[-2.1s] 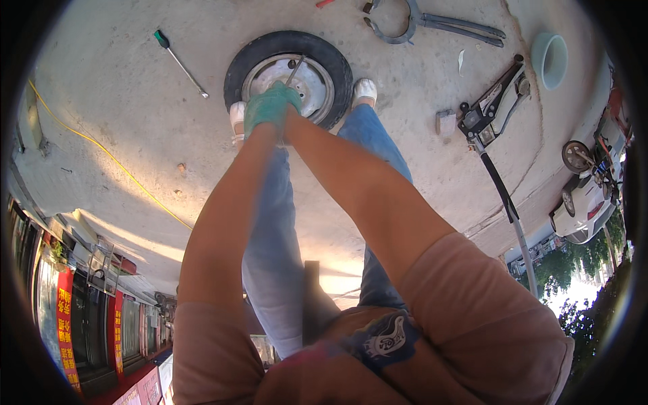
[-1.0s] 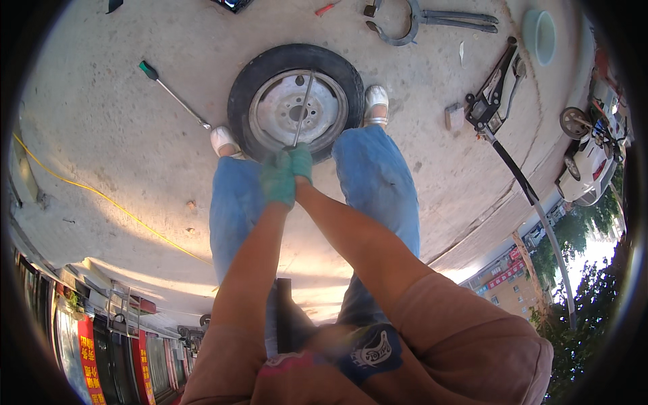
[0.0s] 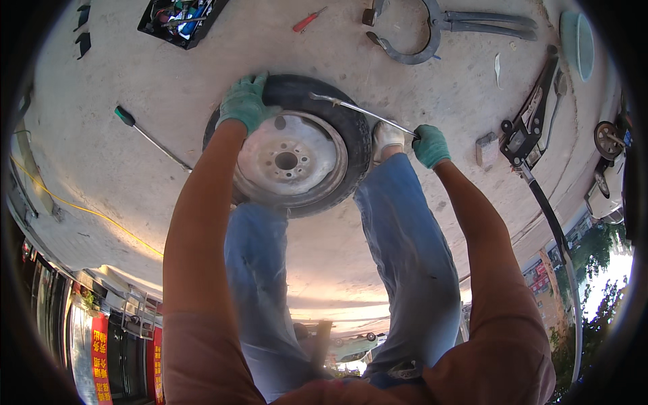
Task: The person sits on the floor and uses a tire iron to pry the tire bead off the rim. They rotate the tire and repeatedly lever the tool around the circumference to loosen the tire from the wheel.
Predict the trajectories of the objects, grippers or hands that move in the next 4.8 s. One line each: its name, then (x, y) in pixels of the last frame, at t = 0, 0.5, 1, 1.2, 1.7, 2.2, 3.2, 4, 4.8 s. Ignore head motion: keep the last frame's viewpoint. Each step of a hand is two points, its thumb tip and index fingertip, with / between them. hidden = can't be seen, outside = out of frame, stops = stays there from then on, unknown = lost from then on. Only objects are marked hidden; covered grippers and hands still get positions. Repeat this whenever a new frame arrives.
black tire on steel rim: (288, 148) (292, 152) (261, 264) (237, 262) (242, 226) (273, 208) (274, 240) (262, 226) (308, 225)
tire iron with green handle: (375, 115) (406, 75) stops
left hand: (275, 106)/(264, 72) (275, 117)/(273, 73) (231, 286)/(229, 263) (219, 300)/(218, 280) (196, 190)/(185, 197) (288, 258)/(250, 236) (312, 284)/(259, 254) (300, 308)/(298, 287) (343, 279)/(280, 240)
right hand: (417, 137)/(418, 135) (314, 115)/(317, 80) (290, 299)/(287, 278) (288, 304)/(285, 284) (290, 298)/(313, 268) (239, 150)/(289, 141) (245, 221)/(308, 187) (260, 321)/(302, 290) (282, 154)/(341, 151)

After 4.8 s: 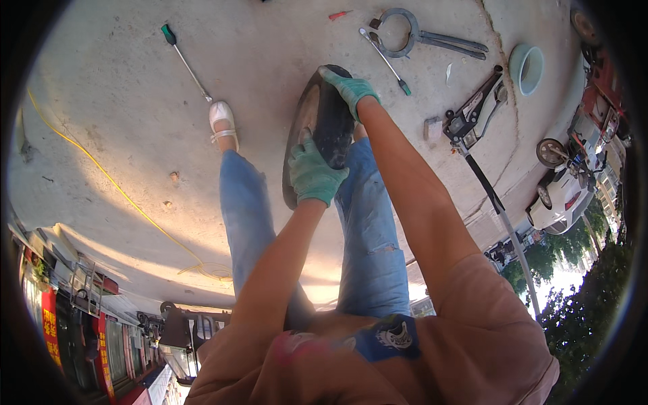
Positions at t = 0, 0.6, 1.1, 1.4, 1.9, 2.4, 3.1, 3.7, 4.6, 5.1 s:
black tire on steel rim: (319, 130) (323, 110) (311, 98) (313, 107) (314, 105) (322, 86) (306, 126) (298, 155) (321, 87) (316, 92)
left hand: (342, 167)/(299, 137) (341, 190)/(313, 170) (336, 109)/(281, 91) (339, 126)/(290, 114) (340, 167)/(309, 155) (327, 167)/(300, 147) (344, 97)/(286, 95) (331, 175)/(297, 160) (287, 148)/(275, 126) (279, 67)/(296, 20)
right hand: (320, 76)/(341, 90) (325, 131)/(363, 120) (320, 173)/(336, 148) (295, 83)/(326, 86) (306, 129)/(345, 113) (335, 66)/(373, 62) (310, 170)/(333, 158) (299, 122)/(319, 128) (351, 130)/(370, 117) (357, 153)/(375, 123)

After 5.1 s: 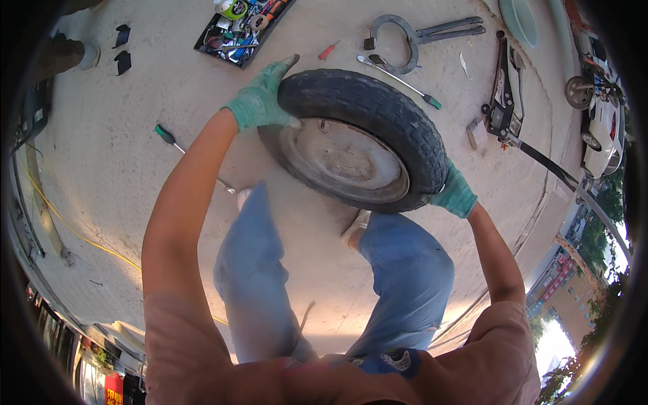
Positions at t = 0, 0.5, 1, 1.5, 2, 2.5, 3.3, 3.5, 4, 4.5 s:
black tire on steel rim: (352, 144) (374, 155) (392, 164) (393, 155) (402, 162) (411, 153) (364, 184) (338, 165) (318, 149) (317, 149)
left hand: (298, 128)/(295, 68) (329, 171)/(322, 105) (361, 172)/(388, 122) (351, 155)/(371, 97) (377, 145)/(396, 87) (355, 135)/(356, 94) (311, 181)/(292, 132) (288, 159)/(274, 120) (270, 139)/(255, 120) (274, 126)/(254, 108)
right hand: (422, 199)/(430, 156) (429, 161)/(451, 121) (419, 167)/(459, 132) (423, 158)/(458, 123) (429, 168)/(453, 127) (446, 163)/(477, 132) (394, 160)/(407, 121) (360, 133)/(368, 99) (315, 105)/(325, 84) (306, 106)/(313, 82)

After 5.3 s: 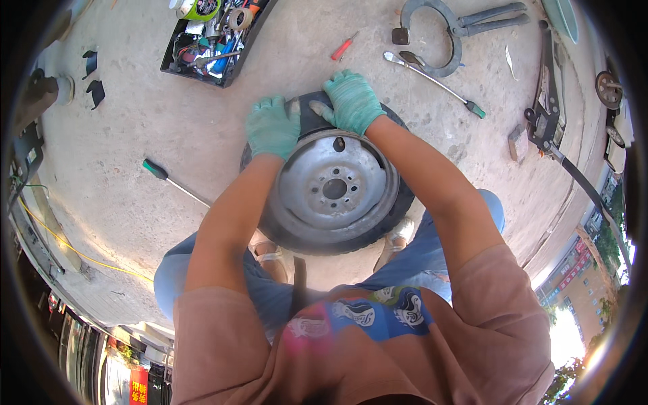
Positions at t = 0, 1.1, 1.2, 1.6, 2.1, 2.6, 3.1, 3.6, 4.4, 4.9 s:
black tire on steel rim: (330, 177) (327, 177) (328, 176) (329, 181) (345, 176) (343, 162) (337, 168) (332, 171) (318, 173) (317, 180)
left hand: (294, 104)/(279, 102) (290, 106)/(281, 105) (293, 103)/(283, 101) (255, 98)/(248, 94) (298, 202)/(274, 208) (282, 145)/(244, 136) (259, 111)/(249, 116) (275, 123)/(257, 124) (304, 120)/(275, 108) (304, 111)/(275, 98)
right hand: (315, 107)/(331, 92) (315, 109)/(329, 96) (313, 111)/(328, 93) (303, 124)/(310, 90) (334, 118)/(335, 78) (371, 91)/(390, 63) (307, 107)/(316, 77) (310, 120)/(313, 84) (290, 114)/(285, 109) (173, 160)/(170, 165)

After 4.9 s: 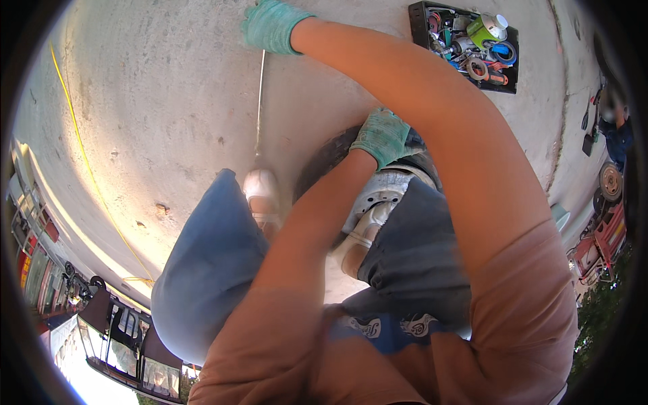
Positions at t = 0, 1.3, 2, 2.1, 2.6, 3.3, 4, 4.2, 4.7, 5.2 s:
black tire on steel rim: (370, 192) (383, 195) stops
tire iron with green handle: (262, 76) (485, 175) (475, 175) (476, 176) (470, 181) (459, 192) (474, 162) (469, 160) (466, 197) (476, 192)
left hand: (417, 148)/(410, 115) (389, 155)/(373, 121) (391, 151)/(374, 123) (391, 151)/(375, 122) (395, 149)/(378, 119) (398, 145)/(385, 119) (400, 150)/(388, 122) (400, 152)/(387, 122) (396, 150)/(381, 120) (395, 145)/(377, 115)
right hand: (277, 34)/(264, 32) (539, 195)/(524, 181) (525, 191)/(511, 181) (523, 192)/(511, 182) (510, 204)/(496, 189) (493, 228)/(482, 202) (535, 182)/(513, 168) (529, 178)/(508, 164) (513, 239)/(498, 214) (528, 227)/(515, 210)

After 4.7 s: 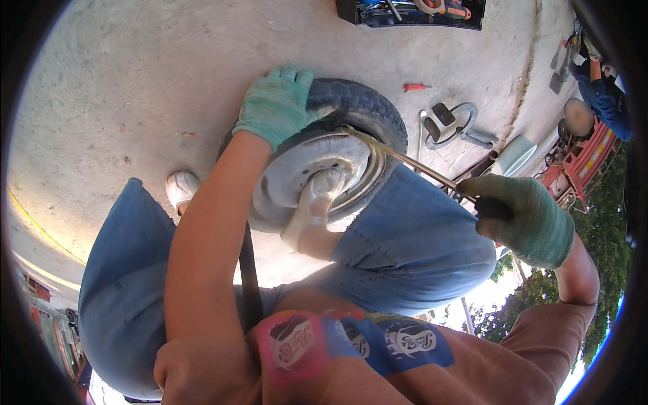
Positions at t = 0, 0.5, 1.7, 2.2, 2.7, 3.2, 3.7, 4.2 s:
black tire on steel rim: (316, 157) (319, 161) (321, 176) stops
tire iron with green handle: (420, 167) (437, 162) (445, 173) (437, 169) (428, 165) (424, 163) (407, 194) (420, 197)
left hand: (324, 110)/(301, 76) (322, 105)/(295, 70) (433, 137)/(425, 118) (428, 189)/(412, 160) (471, 186)/(457, 174) (465, 193)/(460, 174) (436, 232)/(440, 208) (442, 206)/(448, 192)
right hand: (484, 230)/(463, 195) (501, 208)/(485, 186) (517, 203)/(508, 187) (450, 266)/(445, 244) (486, 208)/(481, 189) (494, 216)/(488, 189) (444, 282)/(453, 252) (543, 221)/(526, 194)

